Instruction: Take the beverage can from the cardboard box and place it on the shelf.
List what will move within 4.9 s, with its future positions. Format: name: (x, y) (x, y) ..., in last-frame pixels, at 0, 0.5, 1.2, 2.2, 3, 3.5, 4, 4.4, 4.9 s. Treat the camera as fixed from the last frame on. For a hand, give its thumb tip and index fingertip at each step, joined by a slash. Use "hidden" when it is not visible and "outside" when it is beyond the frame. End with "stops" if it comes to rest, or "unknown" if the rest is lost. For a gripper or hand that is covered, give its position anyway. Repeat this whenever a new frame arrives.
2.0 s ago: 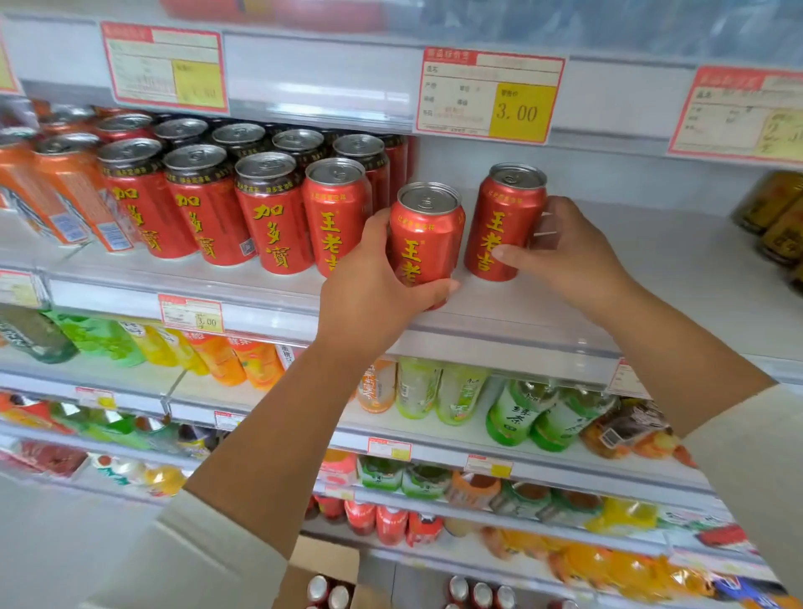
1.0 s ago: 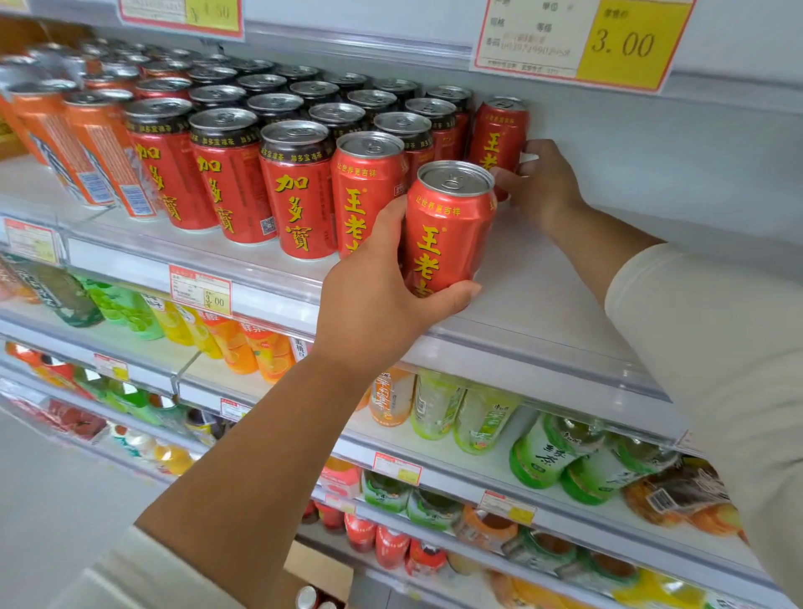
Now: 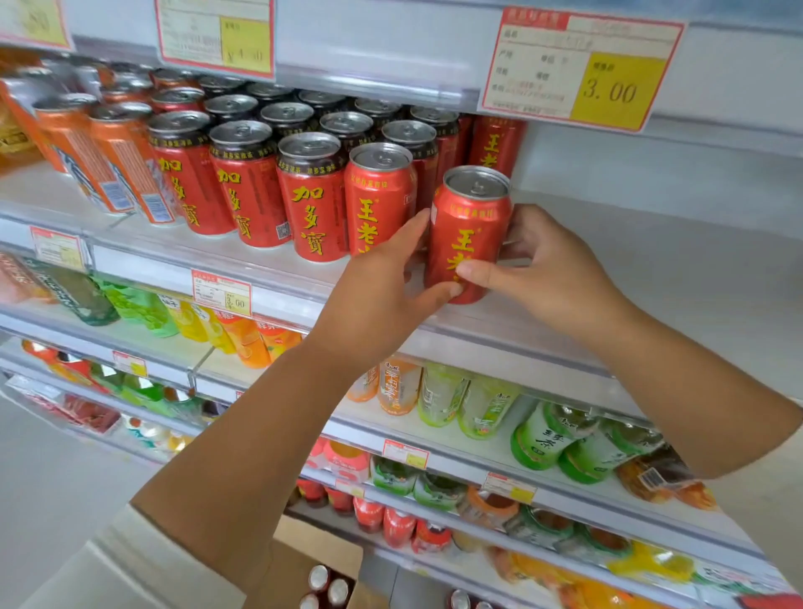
red Wanglaoji beverage can: (467, 235) (486, 169) (473, 167) stops
red Wanglaoji beverage can: (310, 603) (310, 603) (310, 603) (299, 606) outside (221, 591) (105, 477) (162, 339) (312, 248)
red Wanglaoji beverage can: (319, 579) (319, 579) (319, 579) (311, 578) (312, 583) (258, 558) (156, 476) (349, 338) (484, 224)
left hand: (457, 291)/(442, 215) (412, 314)/(401, 289) (219, 421)/(225, 395) outside/(291, 601) outside (244, 590)/(221, 577) (148, 491)/(130, 448) (218, 376)/(182, 287) (359, 234)/(316, 197)
right hand: (456, 270)/(481, 223) (471, 188)/(505, 164) (452, 286)/(463, 236) (316, 587)/(314, 571) (311, 598)/(315, 567) (255, 572)/(267, 538) (157, 490)/(188, 427) (342, 355)/(382, 262) (459, 208)/(506, 166)

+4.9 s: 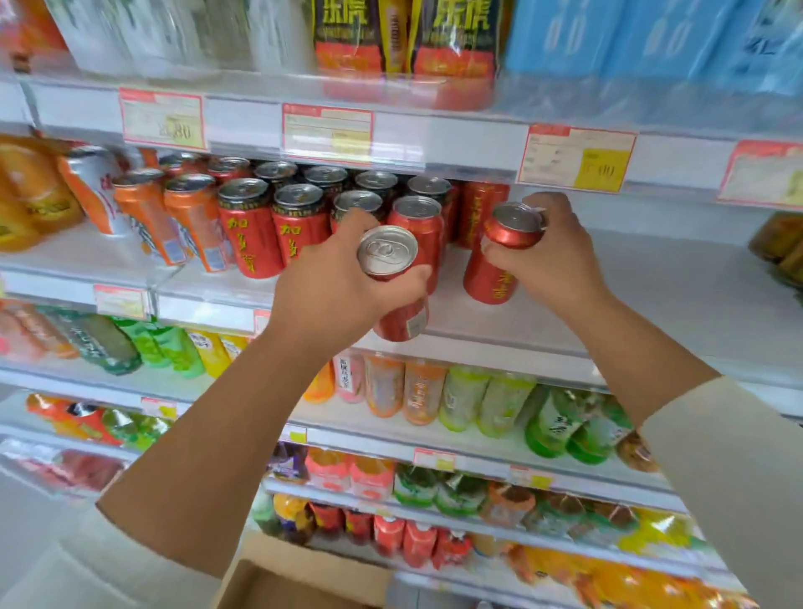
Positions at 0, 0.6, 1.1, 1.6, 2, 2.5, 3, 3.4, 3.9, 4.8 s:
red Wanglaoji beverage can: (394, 281) (394, 274) (396, 274) (477, 262) (476, 266) (476, 265) (471, 255) stops
red Wanglaoji beverage can: (502, 252) (483, 234) (477, 227) (482, 199) stops
left hand: (433, 268)/(387, 243) (430, 253)/(378, 228) (435, 255)/(387, 231) (500, 244)/(473, 221) (413, 340)/(400, 313) (412, 338)/(404, 311) (416, 338)/(404, 310) (384, 356)/(369, 320) outside outside
right hand: (482, 242)/(513, 208) (468, 251)/(507, 209) (458, 245)/(502, 205) (464, 301)/(485, 243) (466, 298)/(492, 245) (465, 293)/(497, 249) (453, 284)/(492, 251) (495, 296)/(529, 278) outside outside

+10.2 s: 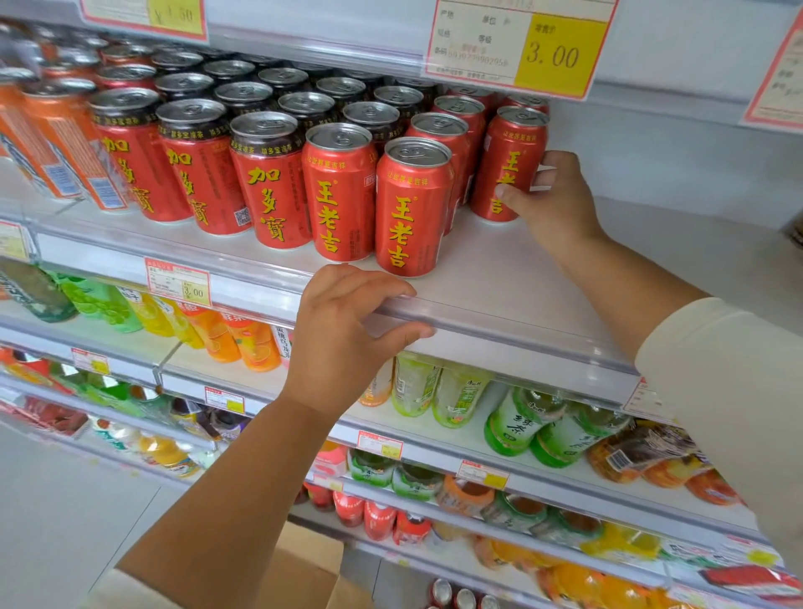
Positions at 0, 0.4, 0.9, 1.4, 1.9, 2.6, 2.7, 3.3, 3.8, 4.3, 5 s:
red Wanglaoji beverage can: hidden hidden outside outside outside outside outside (33, 512) (309, 332) (368, 326) (380, 290)
red Wanglaoji beverage can: hidden hidden outside outside outside (270, 604) (253, 594) (200, 500) (570, 247) (522, 227) (506, 190)
left hand: (430, 321)/(408, 292) (395, 326)/(385, 282) outside outside outside outside outside (105, 548)/(99, 448) (367, 330)/(360, 260) (408, 320)/(387, 266) (412, 286)/(399, 233)
right hand: (499, 189)/(533, 164) (513, 195)/(554, 157) (243, 591)/(233, 566) outside outside outside/(270, 588) outside/(256, 579) (199, 530)/(259, 456) (541, 277)/(581, 180) (514, 218)/(510, 135) (493, 207)/(533, 176)

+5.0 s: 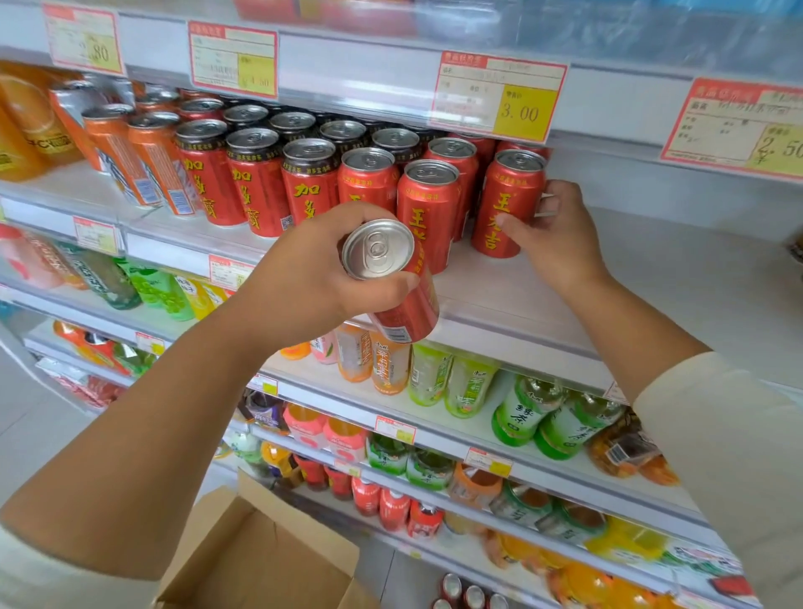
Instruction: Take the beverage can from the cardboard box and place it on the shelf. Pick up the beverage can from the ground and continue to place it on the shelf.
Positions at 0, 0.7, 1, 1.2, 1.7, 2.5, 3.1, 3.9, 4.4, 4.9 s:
red Wanglaoji beverage can: (391, 279) (462, 256) (519, 242) (504, 246) (495, 241) (492, 237) hidden hidden hidden hidden
red Wanglaoji beverage can: (508, 203) (510, 174) (510, 174) (510, 174) (510, 174) (510, 174) hidden hidden hidden hidden
red Wanglaoji beverage can: outside outside outside outside outside outside outside outside outside (441, 581)
left hand: (417, 278)/(410, 238) (480, 256)/(491, 215) (453, 301)/(443, 237) (422, 320)/(417, 285) (417, 316)/(413, 284) (416, 329)/(408, 290) outside/(418, 604) outside outside/(430, 601) outside/(442, 562)
right hand: (497, 218)/(534, 192) (449, 320)/(469, 223) (475, 277)/(539, 229) (466, 276)/(521, 229) (470, 285)/(529, 215) (530, 289)/(576, 240) outside outside outside outside/(515, 589)

